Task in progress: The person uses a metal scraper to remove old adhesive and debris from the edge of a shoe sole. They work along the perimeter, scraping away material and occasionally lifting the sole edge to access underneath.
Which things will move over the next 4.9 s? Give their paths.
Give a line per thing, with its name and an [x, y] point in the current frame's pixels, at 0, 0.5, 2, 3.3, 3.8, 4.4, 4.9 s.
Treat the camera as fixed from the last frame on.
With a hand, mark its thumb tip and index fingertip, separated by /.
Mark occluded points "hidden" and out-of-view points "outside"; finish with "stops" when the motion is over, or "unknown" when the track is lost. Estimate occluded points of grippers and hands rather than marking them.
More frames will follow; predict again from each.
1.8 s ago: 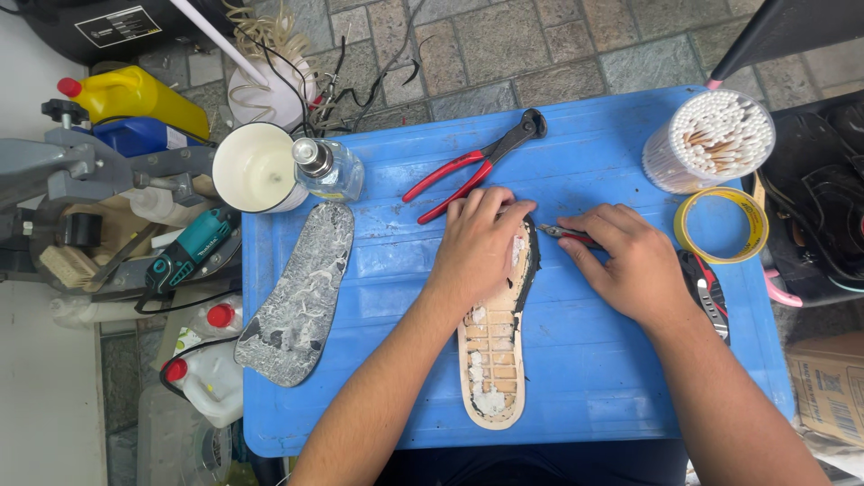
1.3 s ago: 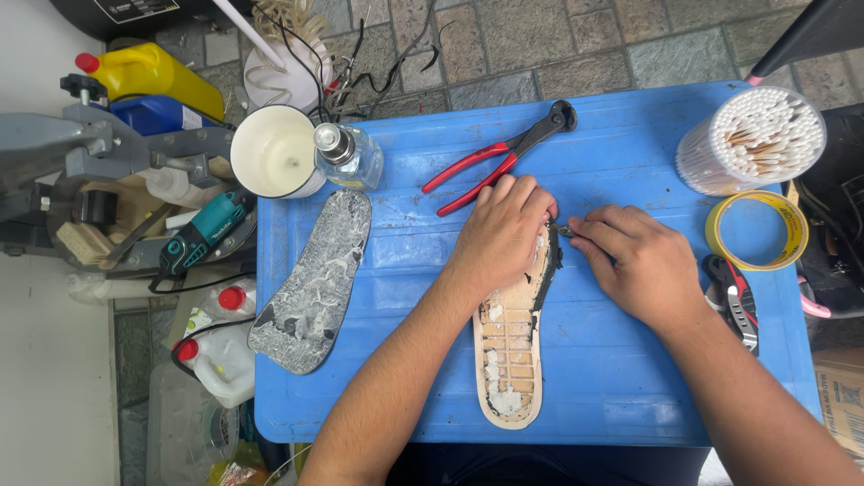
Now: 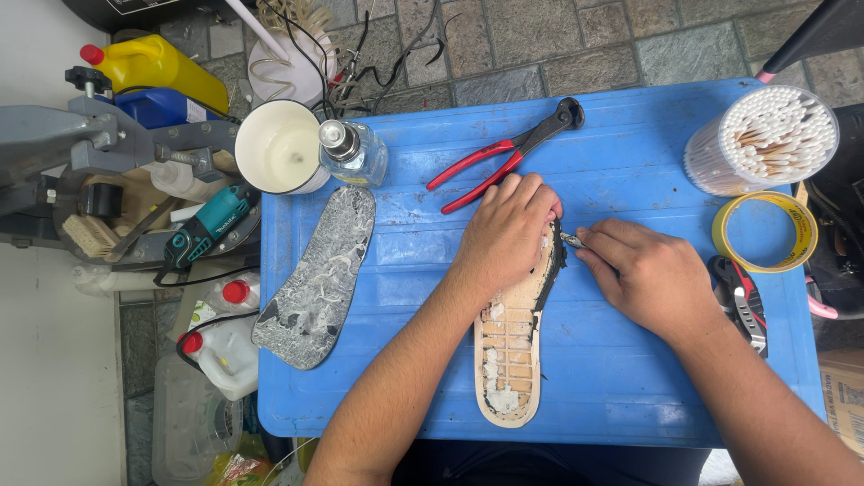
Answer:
left hand: [542, 225]/[552, 216] [549, 218]/[554, 216] [549, 212]/[553, 215] [549, 213]/[554, 214] [552, 212]/[553, 216] [553, 251]/[563, 238] [555, 249]/[558, 236]

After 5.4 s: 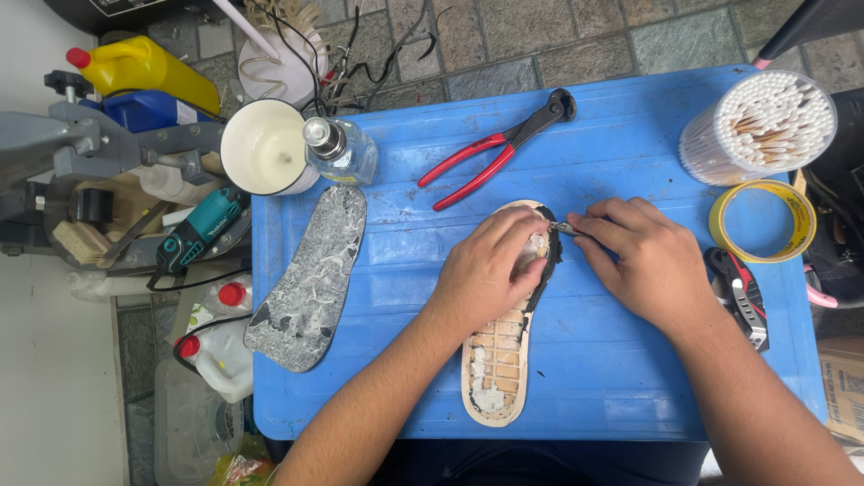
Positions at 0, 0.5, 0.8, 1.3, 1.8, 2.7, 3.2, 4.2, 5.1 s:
slim grey and red scraper knife: [617, 246] [617, 252] [620, 256] [622, 259] [621, 263] [619, 265] [623, 269] [620, 275] [613, 278]
left hand: [543, 263]/[541, 227] [564, 293]/[541, 214] [561, 288]/[541, 214] [565, 288]/[551, 240] [557, 240]/[551, 230] [551, 245]/[546, 235] [544, 247]/[547, 233] stops
right hand: [579, 244]/[573, 223] [576, 252]/[568, 232] [582, 257]/[575, 238] [585, 260]/[578, 240] [583, 257]/[578, 238] [582, 258]/[580, 239] [585, 267]/[586, 249] [584, 270]/[583, 254] [580, 268]/[581, 257]

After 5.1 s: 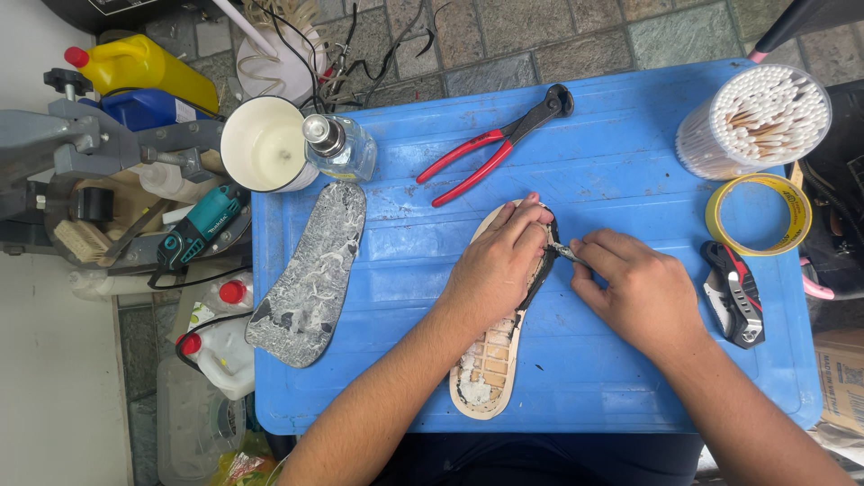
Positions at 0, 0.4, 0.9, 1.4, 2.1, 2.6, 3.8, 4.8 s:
beige shoe sole with black edge: [498, 308] [499, 308] [497, 310] [495, 309] [496, 305] [500, 282] stops
slim grey and red scraper knife: [610, 275] [615, 275] [612, 277] [615, 281] [622, 258] [611, 237] [607, 255] [619, 211]
left hand: [542, 247]/[544, 234] [541, 253]/[541, 248] [541, 251]/[540, 244] [548, 255]/[543, 245] [553, 244]/[549, 235] [547, 214]/[537, 205] [532, 221]/[537, 205] [533, 216]/[529, 205]
right hand: [578, 266]/[579, 254] [579, 266]/[584, 251] [576, 270]/[577, 258] [582, 274]/[582, 261] [587, 251]/[589, 234] [573, 230]/[576, 214] [570, 244]/[572, 230] [565, 227]/[560, 205]

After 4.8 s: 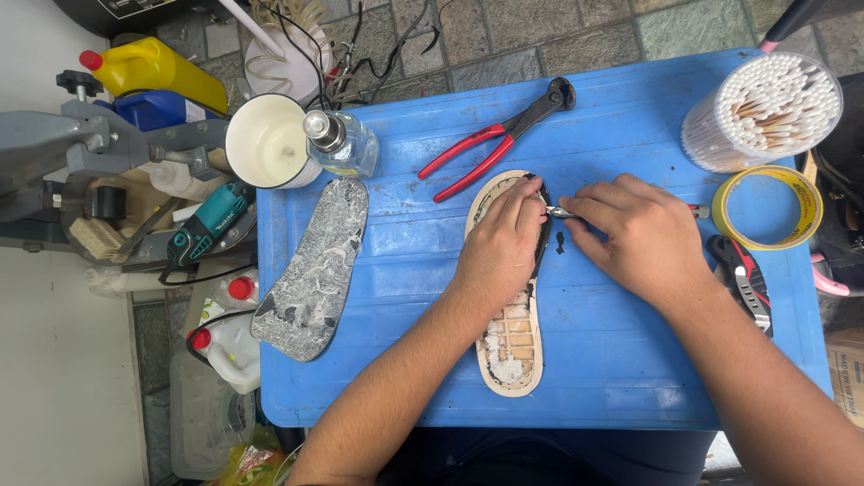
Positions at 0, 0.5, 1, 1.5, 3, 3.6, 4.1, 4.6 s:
beige shoe sole with black edge: [506, 282] [507, 286] [504, 285] [502, 286] [519, 269] stops
slim grey and red scraper knife: [628, 212] [630, 233] [631, 224] [626, 231] [625, 239] [631, 233] [699, 221] [662, 244]
left hand: [540, 216]/[536, 206] [538, 223]/[538, 209] [538, 229]/[542, 216] [539, 223]/[542, 215] [570, 221]/[568, 213] [572, 227]/[570, 214] [569, 233]/[568, 225] [569, 235]/[568, 227]
right hand: [573, 227]/[567, 206] [580, 236]/[582, 221] [573, 232]/[576, 214] [569, 237]/[571, 224] [623, 207]/[629, 188] [650, 214]/[625, 169] [658, 209]/[634, 189] [607, 229]/[603, 225]

